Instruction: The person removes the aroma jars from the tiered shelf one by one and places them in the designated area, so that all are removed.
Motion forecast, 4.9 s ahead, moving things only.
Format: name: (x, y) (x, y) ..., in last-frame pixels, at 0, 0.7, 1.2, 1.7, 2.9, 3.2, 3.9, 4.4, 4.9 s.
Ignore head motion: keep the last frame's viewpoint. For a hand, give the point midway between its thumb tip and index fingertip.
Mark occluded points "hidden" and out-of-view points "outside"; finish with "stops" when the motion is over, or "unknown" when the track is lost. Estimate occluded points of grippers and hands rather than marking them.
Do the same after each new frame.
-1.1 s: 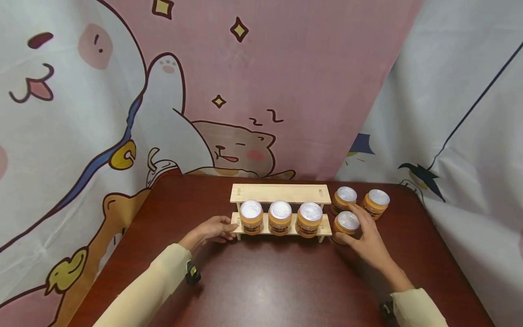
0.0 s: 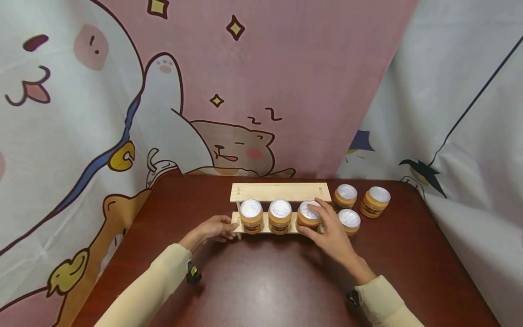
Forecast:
orange aroma jar with white lid: (308, 217) (308, 216) (309, 216) (316, 211) (369, 208) (381, 213) (397, 217) (397, 218) (393, 220)
right hand: (310, 219) (309, 219) (309, 219) (317, 213) (373, 208) (385, 212) (401, 215) stops

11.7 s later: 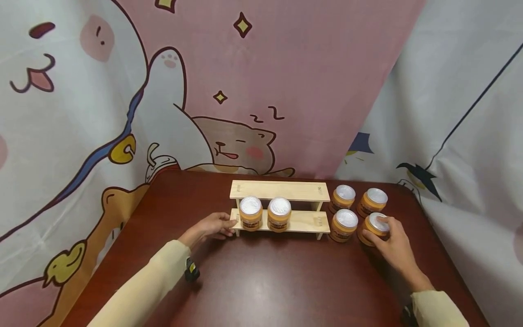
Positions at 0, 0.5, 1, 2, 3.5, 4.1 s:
right hand: (379, 227) (378, 225) (378, 224) (307, 206) (281, 214) (280, 213)

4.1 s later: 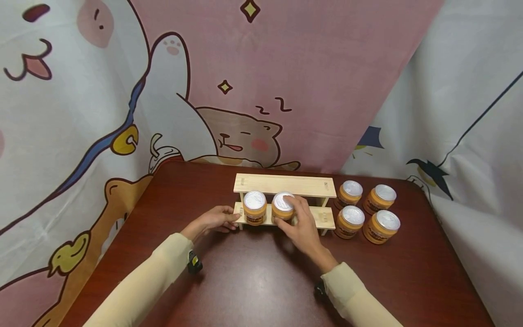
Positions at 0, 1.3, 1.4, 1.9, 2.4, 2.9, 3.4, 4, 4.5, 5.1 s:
orange aroma jar with white lid: (283, 207) (310, 210) (312, 210) (318, 210) (323, 214) (329, 215) (335, 219) (344, 225) (348, 227) (354, 234)
right hand: (285, 209) (312, 210) (314, 210) (321, 211) (327, 213) (332, 215) (340, 220) (349, 226) (354, 228) (360, 233)

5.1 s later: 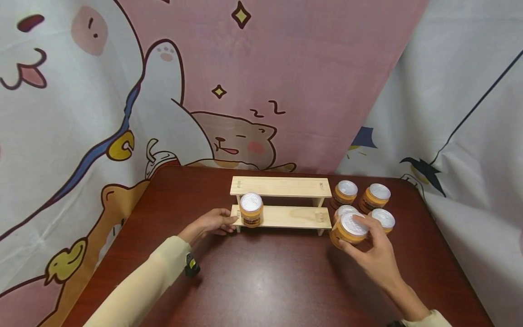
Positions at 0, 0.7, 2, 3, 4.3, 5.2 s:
orange aroma jar with white lid: (350, 233) (351, 232) (351, 242) (349, 247) stops
right hand: (355, 231) (358, 231) (359, 244) (355, 247) (354, 249) (289, 233)

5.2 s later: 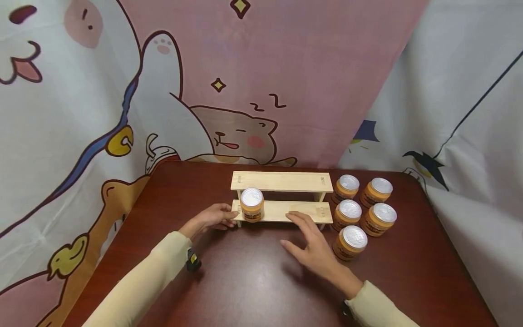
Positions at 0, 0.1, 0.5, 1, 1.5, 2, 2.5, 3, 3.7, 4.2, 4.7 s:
orange aroma jar with white lid: (253, 205) (253, 205) (253, 205) (250, 203) (251, 203) (263, 201) (288, 198) (310, 198) (338, 197) (356, 204) (364, 208)
right hand: (290, 229) (278, 227) (259, 209) (251, 207) (252, 205) (263, 203) (289, 200) (311, 198) (342, 196) (361, 202) (369, 207)

